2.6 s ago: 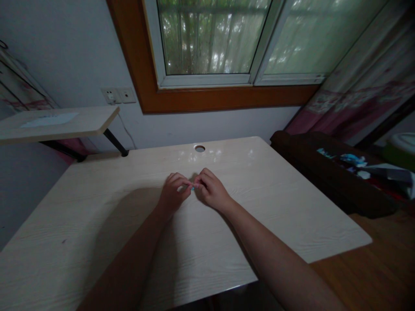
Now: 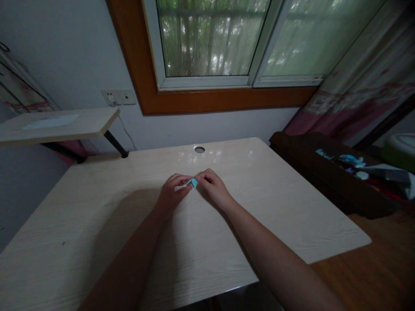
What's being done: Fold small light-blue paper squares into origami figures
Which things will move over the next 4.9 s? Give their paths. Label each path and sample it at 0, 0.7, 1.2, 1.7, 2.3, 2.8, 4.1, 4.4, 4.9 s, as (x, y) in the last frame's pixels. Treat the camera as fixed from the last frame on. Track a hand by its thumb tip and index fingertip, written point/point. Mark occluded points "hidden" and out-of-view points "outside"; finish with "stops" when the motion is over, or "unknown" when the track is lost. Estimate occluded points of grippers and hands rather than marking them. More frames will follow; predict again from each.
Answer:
left hand: (191, 187)/(193, 179) (185, 179)/(185, 181) (186, 179)/(186, 185) (187, 178)/(187, 178) (189, 183)/(188, 181) (190, 184)/(191, 184) (191, 185)/(189, 184) stops

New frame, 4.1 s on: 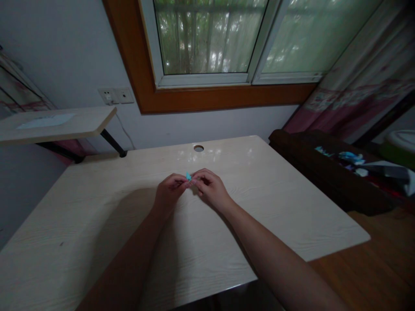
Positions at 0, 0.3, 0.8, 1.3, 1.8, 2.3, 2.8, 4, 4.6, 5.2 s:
right hand: (193, 181)/(193, 181) (193, 181)/(194, 179) (192, 181)/(195, 179) (193, 180)/(198, 179) (193, 180)/(198, 173) (191, 182)/(191, 179) stops

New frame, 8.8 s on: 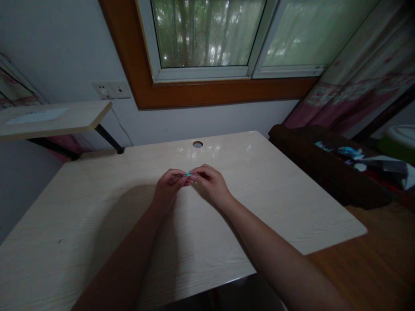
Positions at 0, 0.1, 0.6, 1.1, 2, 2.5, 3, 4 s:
left hand: (187, 178)/(185, 175) (187, 178)/(185, 176) (186, 177)/(184, 175) (187, 179)/(185, 177) (188, 180)/(186, 179) (188, 179)/(185, 177) (189, 179)/(185, 177) (189, 179)/(177, 171)
right hand: (192, 176)/(190, 175) (192, 176)/(192, 174) (192, 177)/(190, 173) (193, 177)/(190, 176) (191, 177)/(192, 176) (190, 178)/(192, 176) (190, 177)/(193, 175) (191, 178)/(198, 170)

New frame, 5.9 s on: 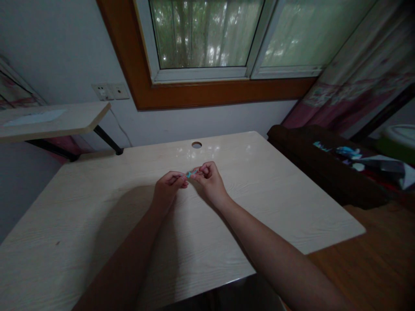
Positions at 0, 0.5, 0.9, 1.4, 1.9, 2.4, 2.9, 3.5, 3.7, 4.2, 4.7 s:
light-blue folded origami paper: (189, 175) (188, 175) (187, 176) (187, 175) (185, 175) (182, 175) (180, 177) stops
right hand: (192, 175)/(203, 170) (190, 177)/(198, 170) (190, 178)/(191, 173) (192, 175)/(192, 172) (193, 175)/(192, 172) (191, 176)/(190, 175) (191, 177)/(190, 178) stops

